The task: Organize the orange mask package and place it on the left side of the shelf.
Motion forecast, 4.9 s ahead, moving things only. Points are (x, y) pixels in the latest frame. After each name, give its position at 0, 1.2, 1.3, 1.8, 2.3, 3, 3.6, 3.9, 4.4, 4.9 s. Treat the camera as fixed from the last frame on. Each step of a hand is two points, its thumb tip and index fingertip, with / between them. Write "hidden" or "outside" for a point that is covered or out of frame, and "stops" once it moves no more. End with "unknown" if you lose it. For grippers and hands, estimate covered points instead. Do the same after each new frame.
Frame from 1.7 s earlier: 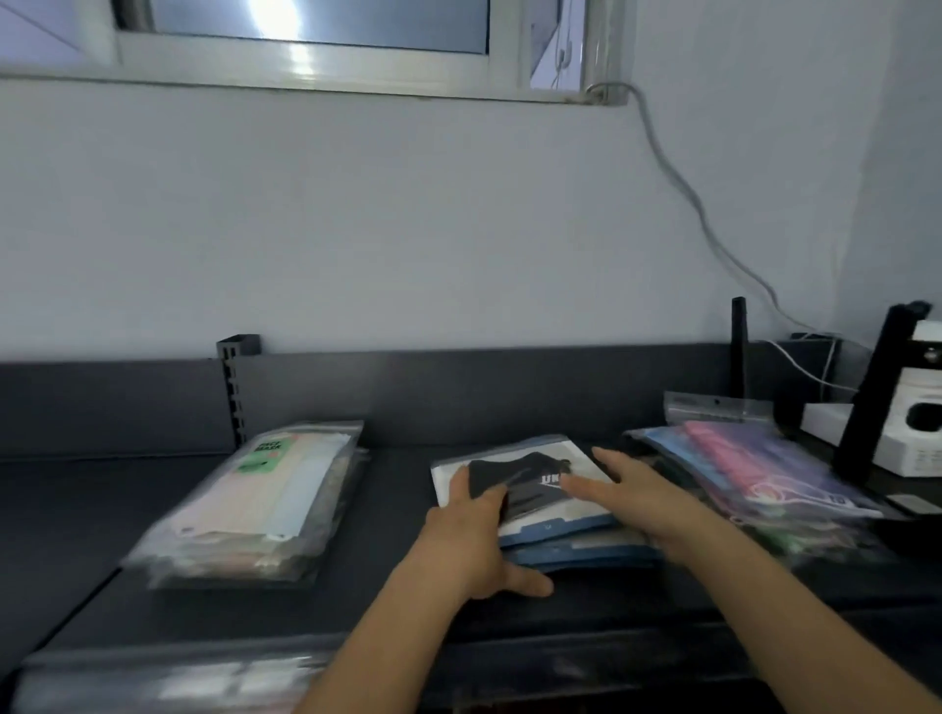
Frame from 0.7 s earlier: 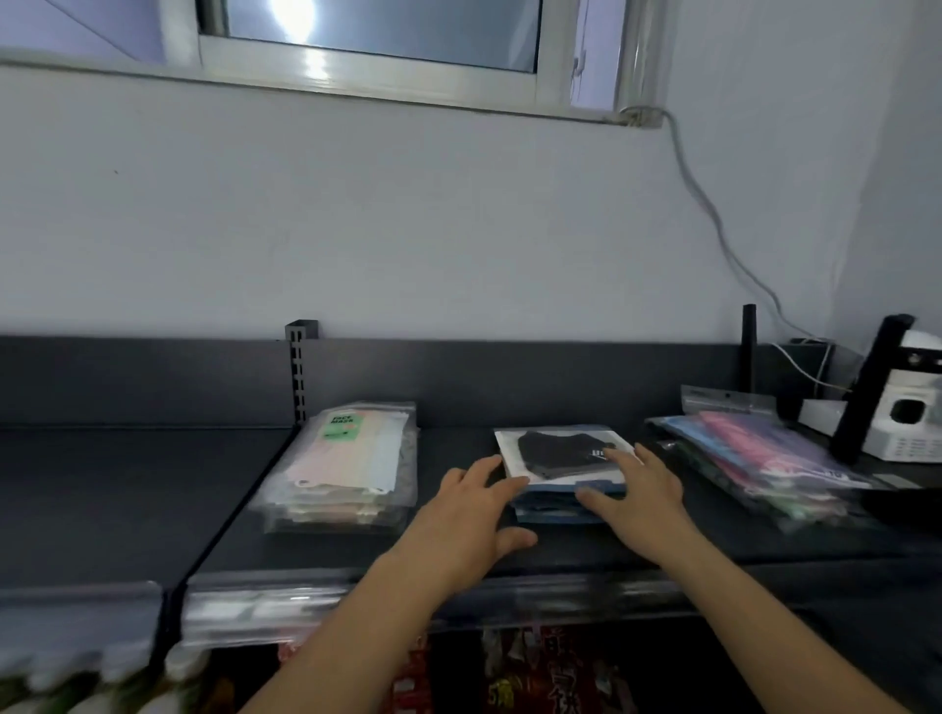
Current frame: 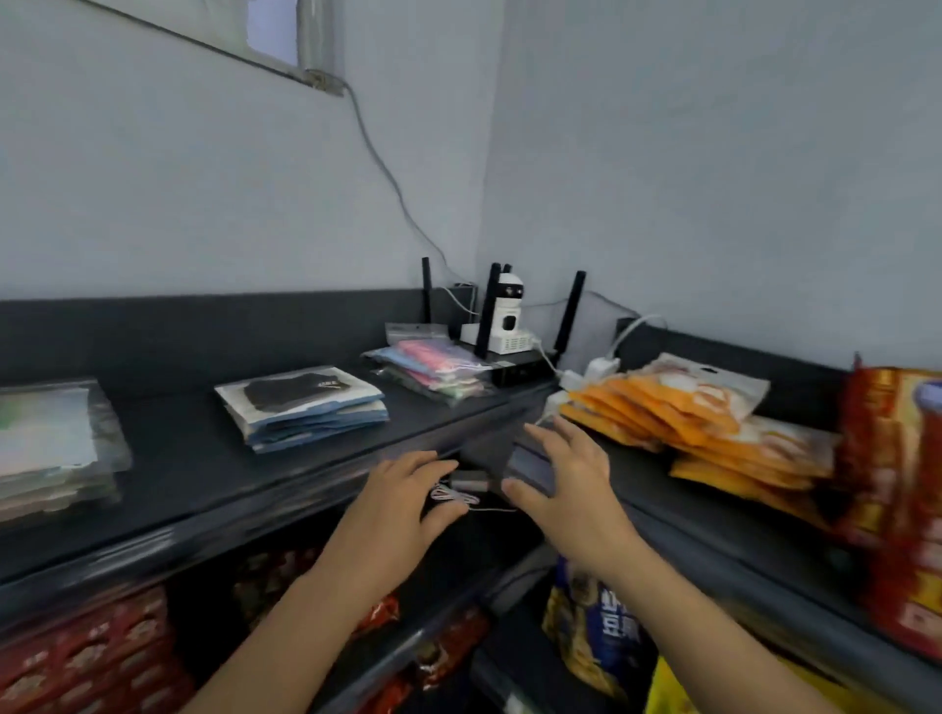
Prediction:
bunch of orange mask packages: (680, 397) (680, 397) (680, 397) (681, 392) (687, 398) (782, 339) (817, 384) (818, 389) (851, 380) (810, 377)
bunch of orange mask packages: (626, 415) (626, 415) (626, 415) (626, 415) (626, 415) (654, 401) (650, 380) (639, 357) (654, 381) (642, 404)
left hand: (470, 497)/(462, 447) (651, 444)/(641, 392) (645, 431)/(639, 377) (633, 426)/(624, 360) (634, 423)/(628, 360) (635, 423)/(669, 394) (619, 386)/(660, 362) (606, 343)/(610, 344) (614, 392)/(651, 361) (607, 430)/(637, 395)
right hand: (501, 470)/(524, 411) (690, 453)/(721, 395) (682, 440)/(718, 385) (660, 416)/(691, 359) (669, 413)/(680, 360) (766, 351)/(799, 338) (793, 388)/(822, 383) (797, 399)/(840, 389) (818, 387)/(862, 385) (786, 385)/(823, 375)

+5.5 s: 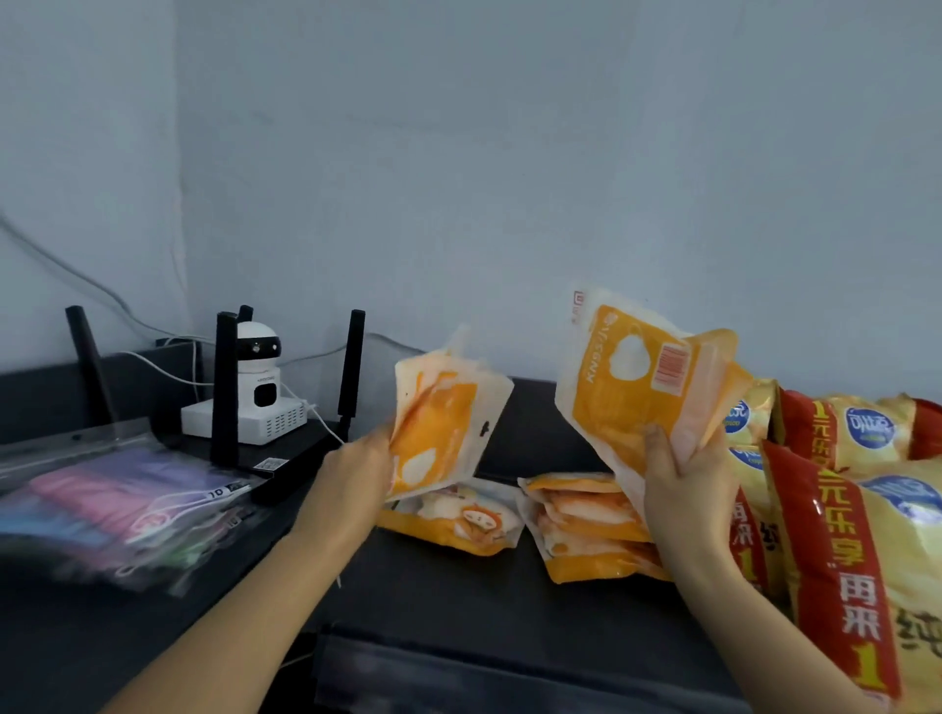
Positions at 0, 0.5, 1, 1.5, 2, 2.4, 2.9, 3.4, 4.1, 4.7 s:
bunch of orange mask packages: (648, 390) (560, 396) outside hidden hidden hidden hidden hidden hidden hidden
bunch of orange mask packages: (442, 421) (268, 445) hidden hidden hidden hidden hidden hidden hidden hidden
left hand: (393, 446)/(395, 430) (164, 484)/(199, 518) unknown
right hand: (650, 418)/(682, 398) (566, 446)/(583, 411) unknown

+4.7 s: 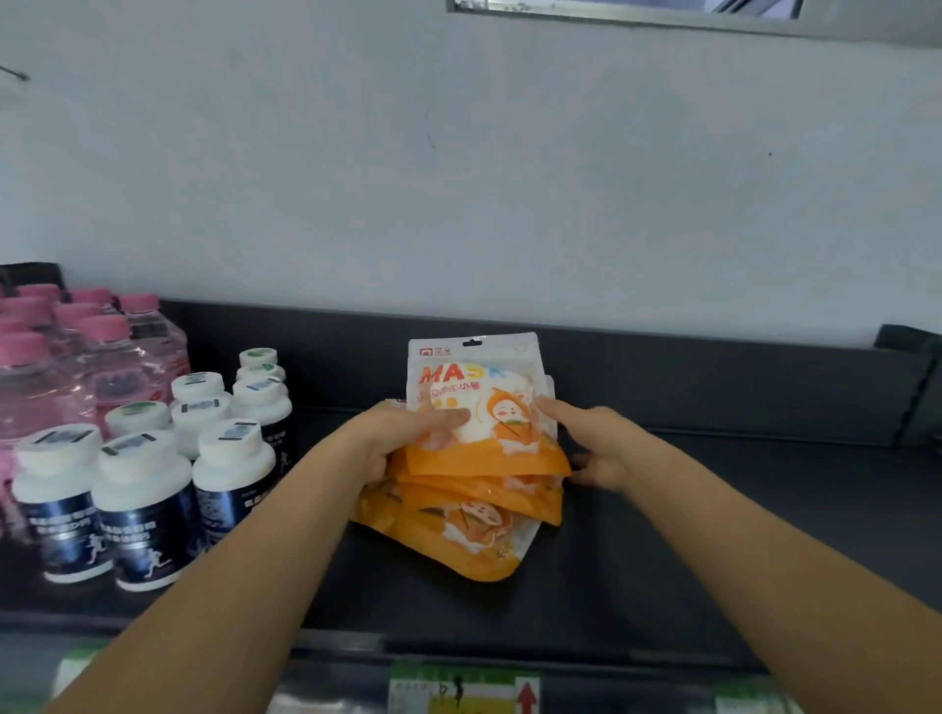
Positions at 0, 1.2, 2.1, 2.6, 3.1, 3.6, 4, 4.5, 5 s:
bunch of orange mask packages: (483, 412) (544, 403) (554, 418) (618, 415) (648, 434) (657, 379) (644, 435) (669, 434) (667, 434)
bunch of orange mask packages: (459, 523) (547, 382) (560, 407) (629, 408) (662, 502) (676, 463) (665, 500) (697, 503) (686, 496)
left hand: (478, 418)/(426, 414) (559, 392)/(496, 301) (578, 395)/(492, 269) (652, 403)/(565, 279) (661, 380)/(573, 381) (683, 340)/(655, 348) (654, 386)/(596, 383) (714, 540)/(742, 401) (677, 520)/(711, 405)
right hand: (534, 401)/(547, 419) (582, 403)/(598, 315) (581, 394)/(662, 291) (652, 398)/(689, 323) (667, 394)/(674, 412) (691, 335)/(694, 357) (680, 393)/(700, 424) (687, 385)/(696, 393) (753, 547)/(705, 394)

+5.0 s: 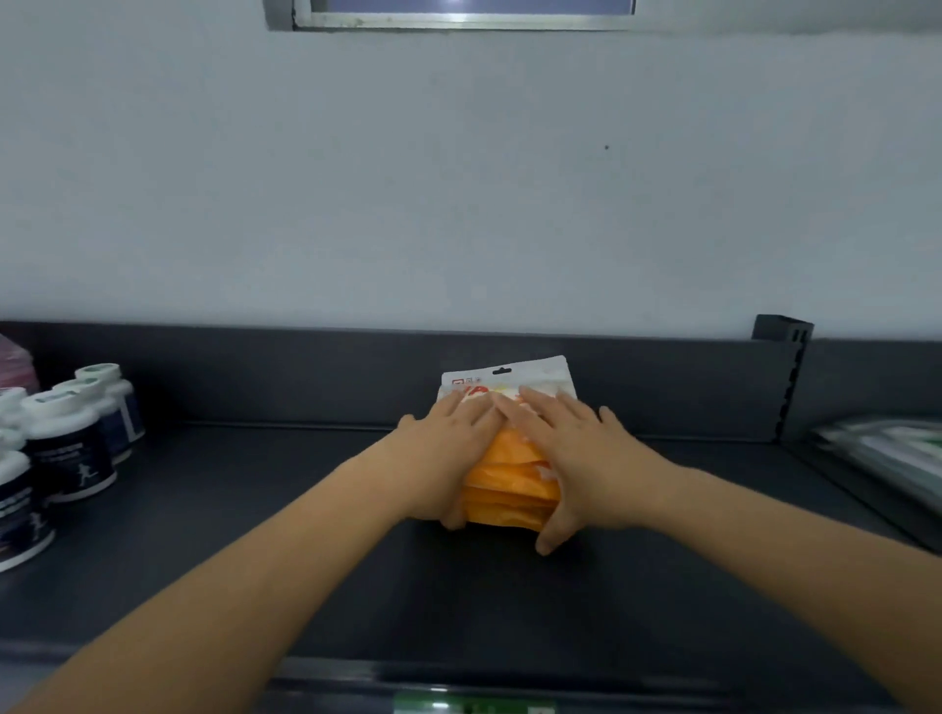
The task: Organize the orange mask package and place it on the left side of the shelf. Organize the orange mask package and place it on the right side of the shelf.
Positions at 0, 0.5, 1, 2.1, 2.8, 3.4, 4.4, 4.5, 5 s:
left hand: (469, 522)/(515, 400) (467, 516)/(499, 399) (473, 527)/(505, 392) outside/(394, 550) outside unknown
right hand: (530, 548)/(492, 389) (527, 522)/(497, 391) (523, 542)/(500, 390) outside/(561, 505) unknown

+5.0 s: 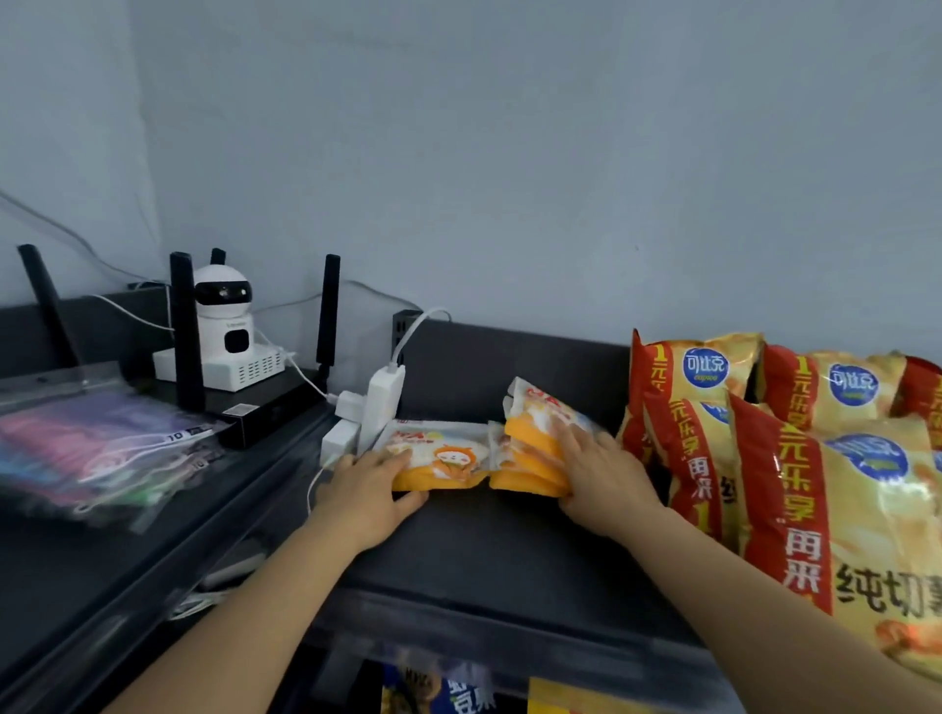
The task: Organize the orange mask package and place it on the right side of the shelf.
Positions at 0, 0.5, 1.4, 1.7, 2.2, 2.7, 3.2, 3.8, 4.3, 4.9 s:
orange mask package: (434, 456) (436, 455) (432, 473) (376, 444) (322, 497) hidden hidden hidden hidden hidden
bunch of orange mask packages: (542, 442) (545, 446) (524, 444) (496, 452) (481, 489) outside hidden hidden hidden hidden
left hand: (427, 486)/(411, 444) (418, 481)/(416, 449) (395, 490)/(376, 490) (328, 498)/(363, 419) (185, 625)/(300, 450) unknown
right hand: (558, 489)/(550, 408) (576, 489)/(548, 421) (552, 503)/(554, 442) (516, 474)/(559, 403) (507, 489)/(566, 371) outside/(115, 637) unknown

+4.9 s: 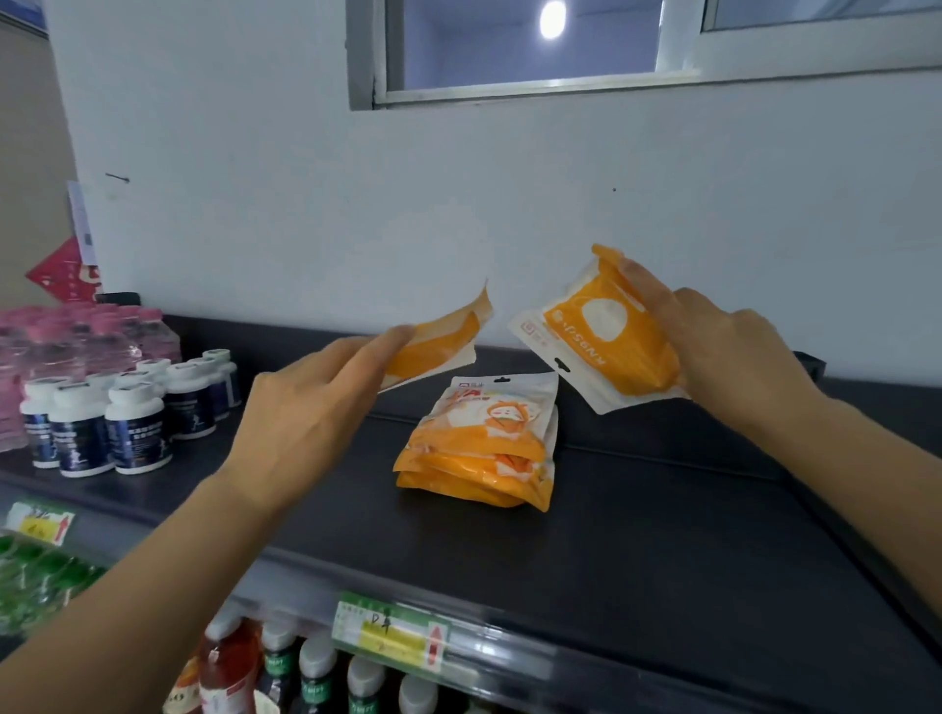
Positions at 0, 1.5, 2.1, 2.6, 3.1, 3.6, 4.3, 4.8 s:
orange mask package: (434, 343) (478, 471) (482, 468) (471, 488) (474, 493) stops
bunch of orange mask packages: (606, 336) (487, 450) (486, 466) (474, 493) (476, 496) (482, 493) (487, 501) (487, 501)
left hand: (362, 374)/(398, 322) (376, 400)/(423, 420) (427, 478)/(381, 363) (415, 503)/(377, 372) (404, 522)/(372, 390) (421, 355)/(412, 339) (396, 318)/(417, 337) (429, 320)/(442, 356)
right hand: (688, 352)/(619, 268) (489, 547)/(444, 485) (440, 488)/(528, 384) (430, 543)/(523, 401) (430, 531)/(556, 401) (514, 351)/(551, 355) (568, 329)/(573, 341) (588, 321)/(576, 343)

